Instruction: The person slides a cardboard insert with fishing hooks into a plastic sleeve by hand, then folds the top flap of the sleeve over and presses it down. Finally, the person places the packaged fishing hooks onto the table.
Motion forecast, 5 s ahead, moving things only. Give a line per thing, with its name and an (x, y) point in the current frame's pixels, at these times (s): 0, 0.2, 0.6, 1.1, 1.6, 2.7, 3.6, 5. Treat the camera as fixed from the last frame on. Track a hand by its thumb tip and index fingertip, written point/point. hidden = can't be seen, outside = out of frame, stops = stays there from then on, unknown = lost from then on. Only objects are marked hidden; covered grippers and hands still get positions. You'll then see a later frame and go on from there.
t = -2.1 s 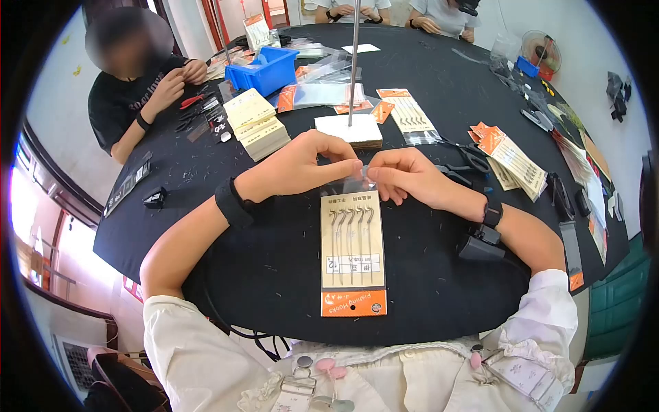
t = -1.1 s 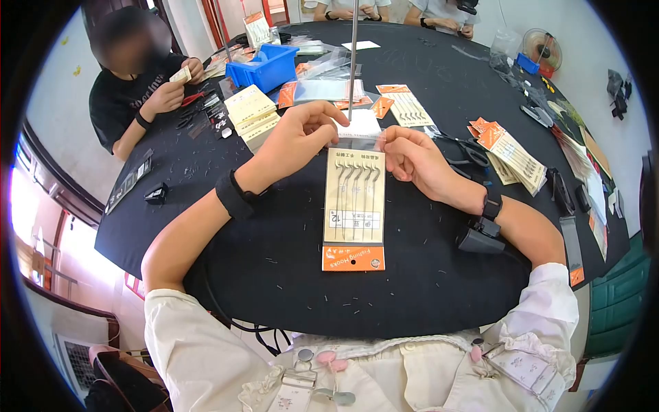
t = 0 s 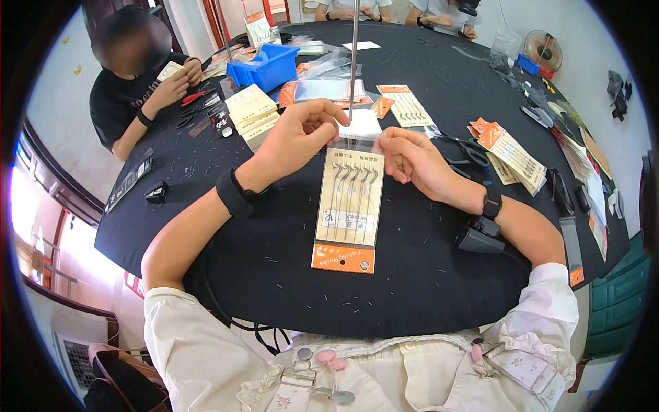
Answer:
fishing hook package with orange header: (349, 204) (348, 204) (344, 204) (345, 206) (344, 205) (328, 211) (322, 229) (326, 228)
left hand: (331, 129)/(346, 125) (332, 129)/(345, 127) (334, 126)/(343, 127) (336, 127)/(344, 128) (336, 129)/(345, 129) (341, 136)/(345, 130) (359, 174)/(358, 165) (357, 161)/(360, 156)
right hand: (385, 138)/(377, 151) (385, 140)/(377, 152) (386, 148)/(376, 153) (385, 138)/(377, 154) (387, 135)/(379, 155) (375, 150)/(362, 158) (370, 167)/(362, 177) (370, 168)/(361, 176)

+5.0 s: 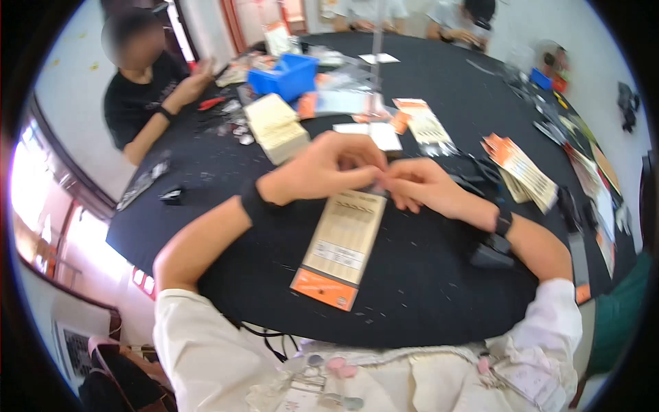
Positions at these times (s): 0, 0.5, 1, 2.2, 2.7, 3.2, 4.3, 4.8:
fishing hook package with orange header: (343, 240) (346, 238) (353, 244) (398, 220) (393, 218) (390, 217) (384, 212) (385, 219)
left hand: (377, 176)/(379, 172) (368, 178)/(377, 178) (373, 180)/(372, 175) (357, 157)/(363, 163) (364, 154)/(361, 161) (359, 149)/(362, 157) (361, 148)/(358, 160) (366, 148)/(361, 157)
right hand: (388, 183)/(379, 190) (388, 176)/(385, 187) (389, 178)/(387, 186) (413, 147)/(407, 157) (412, 145)/(404, 156) (405, 154)/(396, 163) (402, 169)/(393, 156) (402, 160)/(388, 164)

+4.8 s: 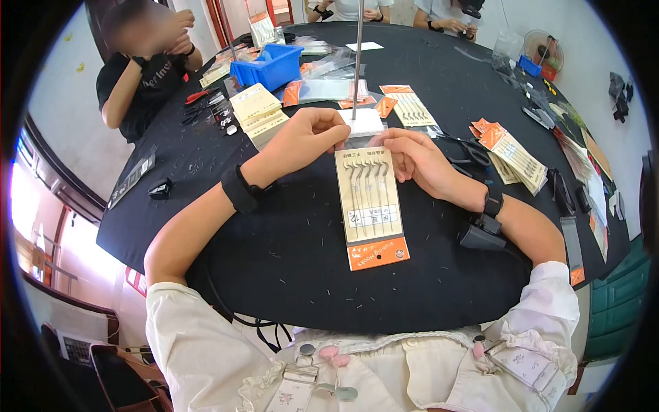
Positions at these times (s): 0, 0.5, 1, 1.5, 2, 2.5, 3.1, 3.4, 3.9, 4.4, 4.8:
fishing hook package with orange header: (372, 202) (346, 198) (349, 208) (344, 211) (338, 223) (331, 224) stops
left hand: (350, 131)/(345, 141) (344, 130)/(338, 132) (344, 139)/(339, 140) (348, 136)/(346, 129) (363, 168)/(359, 157) (363, 162)/(360, 157) (368, 168)/(362, 158) (368, 175)/(364, 162) (371, 172)/(364, 166) (370, 169)/(362, 164) (366, 162)/(358, 158)
right hand: (387, 142)/(372, 147) (384, 143)/(363, 149) (383, 146)/(366, 159) (381, 147)/(366, 162) (378, 161)/(365, 169) (373, 168)/(360, 175) (374, 179)/(362, 182) (375, 184)/(363, 183) (374, 181)/(364, 185) (374, 180)/(361, 179) (375, 176)/(359, 177)

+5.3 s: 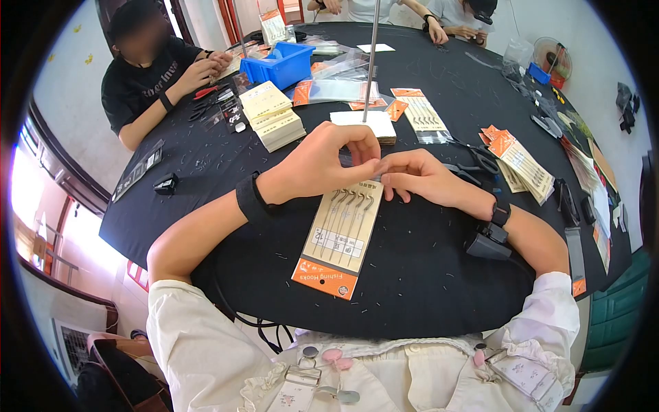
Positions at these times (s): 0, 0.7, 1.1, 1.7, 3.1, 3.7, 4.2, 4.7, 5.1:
fishing hook package with orange header: (342, 228) (343, 227) (347, 227) (352, 225) (388, 210) (387, 216) (384, 215) stops
left hand: (375, 166)/(371, 162) (377, 169)/(383, 163) (369, 151)/(371, 146) (370, 161)/(367, 161) (353, 134)/(365, 125) (363, 146)/(367, 131) (358, 149)/(368, 134) (358, 146)/(367, 138) (361, 144)/(357, 153)
right hand: (385, 178)/(371, 180) (385, 168)/(370, 176) (389, 162)/(371, 175) (390, 163)/(373, 174) (403, 135)/(393, 156) (399, 140)/(389, 161) stops

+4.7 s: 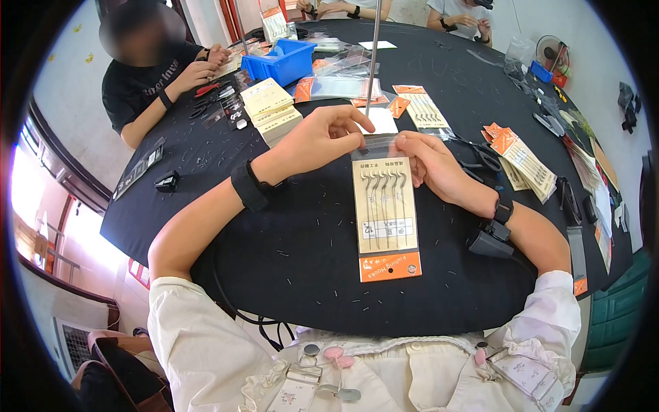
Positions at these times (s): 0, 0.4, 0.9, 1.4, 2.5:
fishing hook package with orange header: (385, 212) (383, 210) (371, 206) stops
left hand: (360, 142)/(369, 134) (363, 140)/(359, 150) unknown

